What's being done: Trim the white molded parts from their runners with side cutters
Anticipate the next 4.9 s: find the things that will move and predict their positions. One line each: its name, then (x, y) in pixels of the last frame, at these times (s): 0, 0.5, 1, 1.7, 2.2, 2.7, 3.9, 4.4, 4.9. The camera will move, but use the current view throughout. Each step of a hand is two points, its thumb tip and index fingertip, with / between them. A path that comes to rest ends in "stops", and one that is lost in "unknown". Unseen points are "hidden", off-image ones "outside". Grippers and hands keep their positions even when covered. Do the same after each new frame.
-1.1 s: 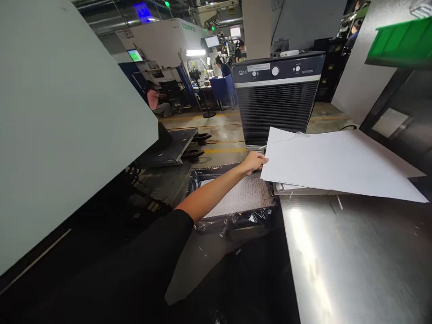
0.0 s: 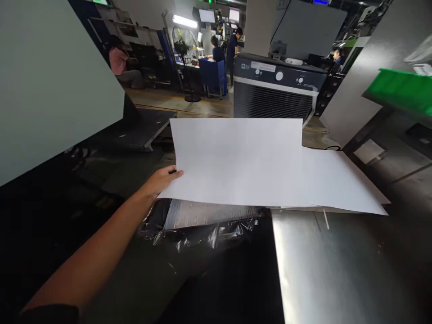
white paper sheet: (235, 162) (147, 236) (173, 209) (203, 199) (209, 203) (213, 204) (215, 205) (215, 207) (215, 209)

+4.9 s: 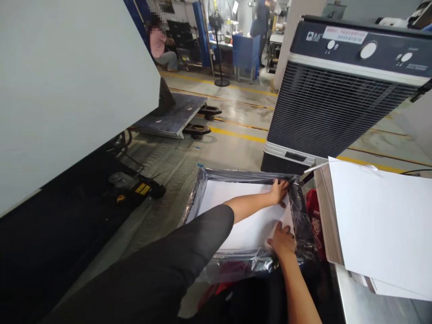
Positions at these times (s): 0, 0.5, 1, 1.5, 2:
white paper sheet: (244, 219) (239, 221) (254, 215) stops
left hand: (286, 200)/(287, 190) (264, 210)/(266, 200) (189, 252)/(193, 241) (189, 248)/(187, 245) (223, 201)/(223, 190)
right hand: (272, 239)/(279, 225) (273, 240)/(281, 225) (202, 238)/(202, 222) (199, 238)/(199, 221) (251, 235)/(258, 214)

